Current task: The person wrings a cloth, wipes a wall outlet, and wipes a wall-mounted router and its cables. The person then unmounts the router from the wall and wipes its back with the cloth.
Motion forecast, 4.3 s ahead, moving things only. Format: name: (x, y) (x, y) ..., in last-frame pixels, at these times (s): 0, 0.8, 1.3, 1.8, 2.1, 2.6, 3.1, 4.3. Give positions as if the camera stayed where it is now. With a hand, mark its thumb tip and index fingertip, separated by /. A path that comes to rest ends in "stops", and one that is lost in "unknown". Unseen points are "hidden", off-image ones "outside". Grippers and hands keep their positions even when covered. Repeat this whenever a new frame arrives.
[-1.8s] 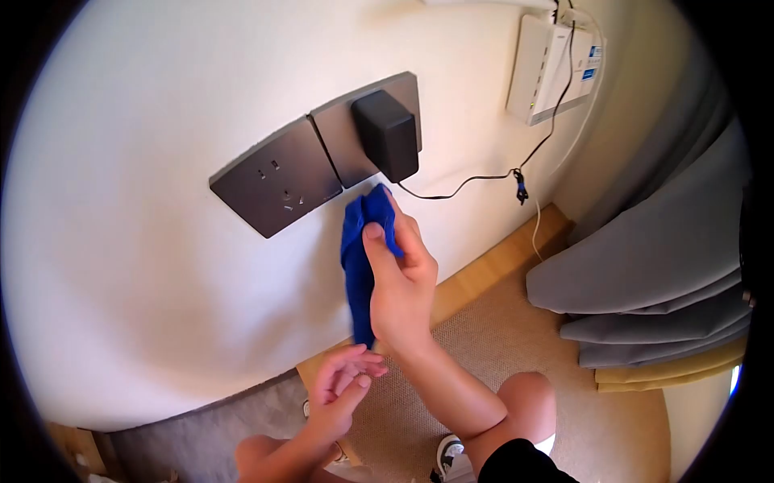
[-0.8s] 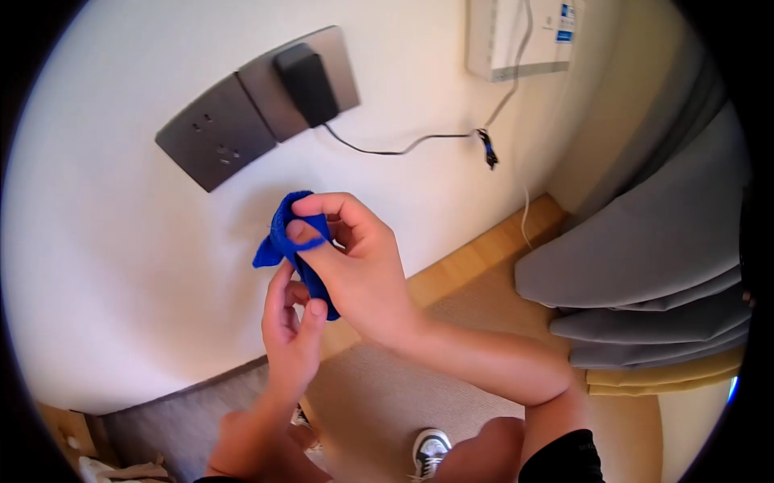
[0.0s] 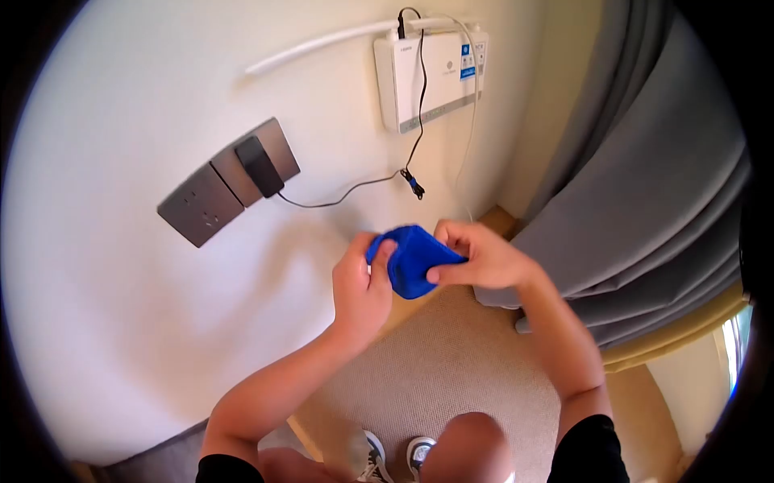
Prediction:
blue cloth: (412, 258) (499, 189) (501, 119) (445, 76) (382, 0) (270, 37) (337, 16) (390, 117)
left hand: (394, 241)/(385, 240) (490, 184)/(482, 177) (504, 127)/(490, 111) (416, 104)/(398, 77) (270, 79)/(256, 77) (240, 88)/(246, 79) (226, 113)/(228, 93) (365, 165)/(322, 149)
right hand: (432, 272)/(434, 254) (516, 168)/(533, 164) (510, 124)/(499, 112) (456, 80)/(431, 79) outside (283, 41)/(297, 34) (341, 17)/(355, 9) (431, 61)/(340, 84)

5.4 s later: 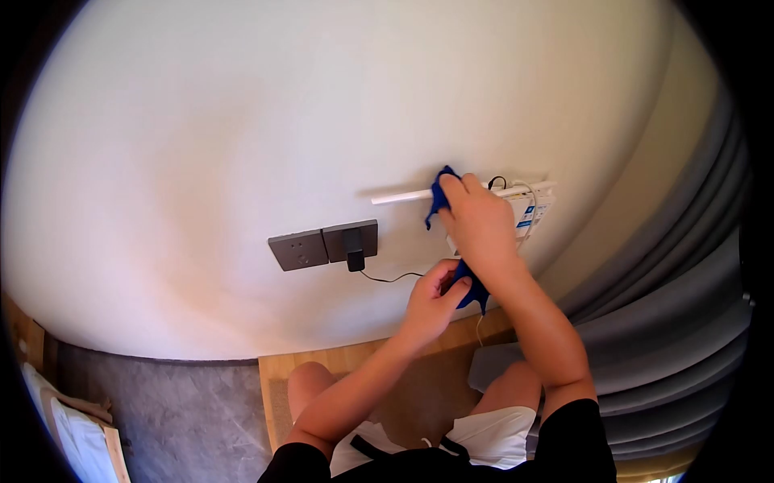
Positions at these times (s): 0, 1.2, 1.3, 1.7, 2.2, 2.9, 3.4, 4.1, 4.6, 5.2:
blue cloth: (452, 223) (510, 279) (524, 283) (527, 282) (519, 281) (553, 235) (542, 235) (504, 269) (542, 268) (514, 280)
white cable: (532, 227) (532, 227) (532, 227) (532, 227) (535, 231) (535, 235) (535, 235) (510, 225) (524, 239) (523, 236)
left hand: (468, 280)/(469, 267) (466, 316)/(465, 306) (487, 318)/(485, 309) (513, 302)/(510, 299) (500, 298)/(497, 295) (546, 267)/(543, 257) (541, 263)/(540, 258) (506, 288)/(505, 287) (494, 246)/(489, 233) (494, 196)/(485, 195)
right hand: (448, 208)/(452, 190) (544, 243)/(523, 230) (559, 247)/(539, 236) (537, 245)/(540, 238) (523, 246)/(517, 242) (540, 175)/(541, 170) (533, 195)/(538, 188) (505, 244)/(511, 241) (550, 246)/(548, 237) (509, 275)/(512, 267)

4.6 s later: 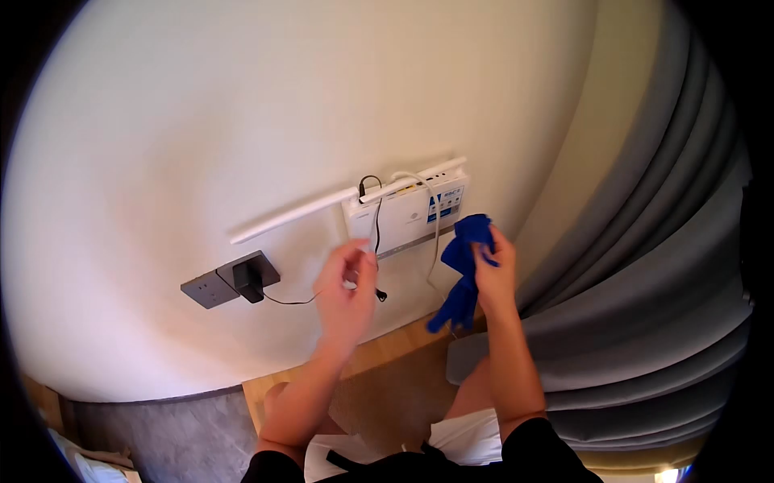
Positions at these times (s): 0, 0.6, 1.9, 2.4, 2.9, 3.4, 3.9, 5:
blue cloth: (466, 266) (422, 289) (438, 257) (461, 268) (525, 197) (489, 200) (505, 231) (549, 278)
white router antenna: (414, 180) (420, 177) (434, 194) (465, 205) (497, 198) (505, 207) (497, 201) (500, 199)
white cable: (437, 235) (422, 236) (404, 216) (413, 229) (436, 231) (438, 236) stops
left hand: (376, 259)/(370, 244) (364, 201)/(358, 201) (402, 237)/(400, 241) (412, 239)/(409, 239) (430, 246)/(426, 240) (439, 279)/(439, 271) (456, 281)/(456, 274) (488, 320)/(489, 309)
right hand: (471, 238)/(469, 227) (413, 284)/(417, 274) (442, 228)/(424, 231) (470, 203)/(457, 215) (500, 152)/(501, 167) (459, 162)/(477, 166) (484, 200)/(499, 207) (567, 230)/(561, 222)

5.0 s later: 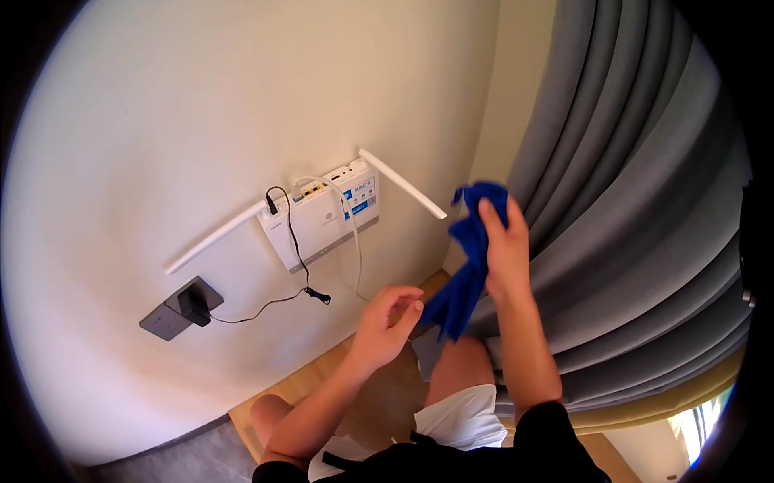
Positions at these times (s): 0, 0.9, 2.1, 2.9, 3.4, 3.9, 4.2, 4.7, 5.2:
blue cloth: (472, 251) (429, 198) (365, 186) (356, 231) (371, 224) (356, 182) (371, 239) (407, 213) (423, 195)
left hand: (419, 304)/(418, 293) (396, 319)/(397, 309) (373, 314)/(369, 302) (362, 324)/(364, 318) (361, 329)/(362, 323) stops
right hand: (480, 201)/(474, 194) (374, 165)/(378, 165) (366, 190)/(368, 163) (336, 201)/(320, 181) (354, 194)/(349, 168) (357, 194)/(359, 165) (354, 196)/(347, 168) (396, 171)/(378, 153) (380, 163)/(364, 154)

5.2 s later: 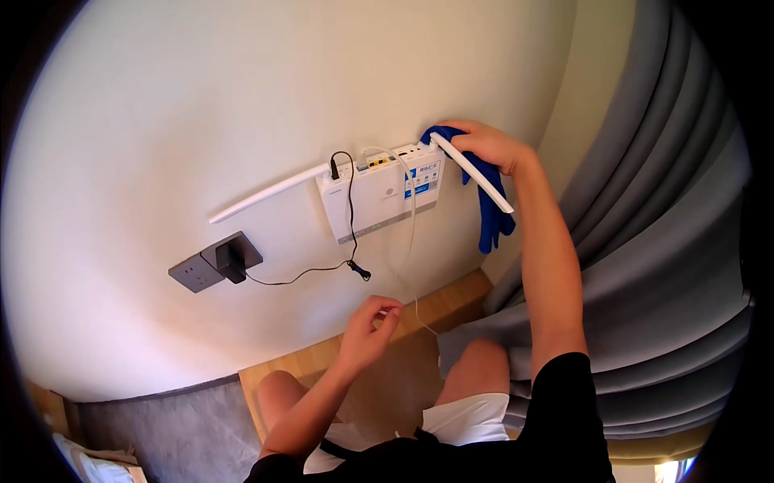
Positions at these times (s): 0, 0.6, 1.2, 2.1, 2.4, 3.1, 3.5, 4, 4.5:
blue cloth: (486, 187) (439, 252) (388, 229) (390, 257) (340, 201) (397, 207) (374, 193) (331, 229) (328, 313)
left hand: (397, 311)/(398, 306) (360, 277)/(360, 266) (340, 255)/(340, 247) (339, 276)/(339, 267) (342, 277)/(343, 269) (331, 287)/(331, 279) (327, 289)/(329, 282) (355, 276)/(337, 239) (346, 317)/(342, 288)
right hand: (450, 147)/(433, 137) (442, 202)/(440, 190) (378, 189)/(389, 153) (379, 236)/(380, 200) (340, 214)/(349, 176) (377, 134)/(375, 128) (353, 142)/(354, 131) (323, 206)/(337, 200) (505, 207)/(513, 189)

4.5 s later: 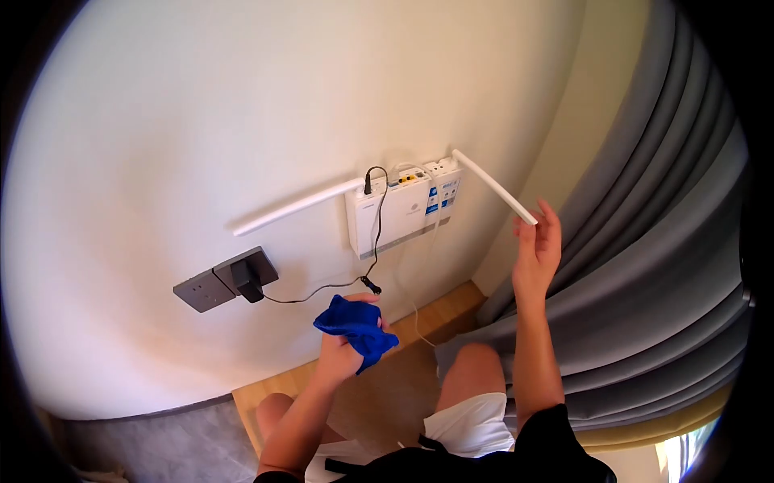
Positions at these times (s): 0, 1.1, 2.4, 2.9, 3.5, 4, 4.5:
blue cloth: (359, 328) (375, 303) (437, 301) (444, 284) (410, 310) (406, 323) (378, 267)
white router antenna: (496, 186) (424, 171) (440, 180) (416, 168) stops
white cable: (437, 223) (441, 226) (465, 237) (459, 230) (436, 220) stops
left hand: (378, 331)/(372, 303) (396, 295)/(389, 267) (464, 289)/(452, 236) (464, 283)/(451, 231) (412, 314)/(395, 284) (398, 302)/(400, 299) (383, 301)/(380, 278)
right hand: (525, 221)/(530, 205) (426, 190)/(441, 178) (429, 205)/(434, 188) (409, 182)/(442, 172) (410, 316)/(413, 287) (419, 268)/(403, 273) (368, 288)/(371, 270)

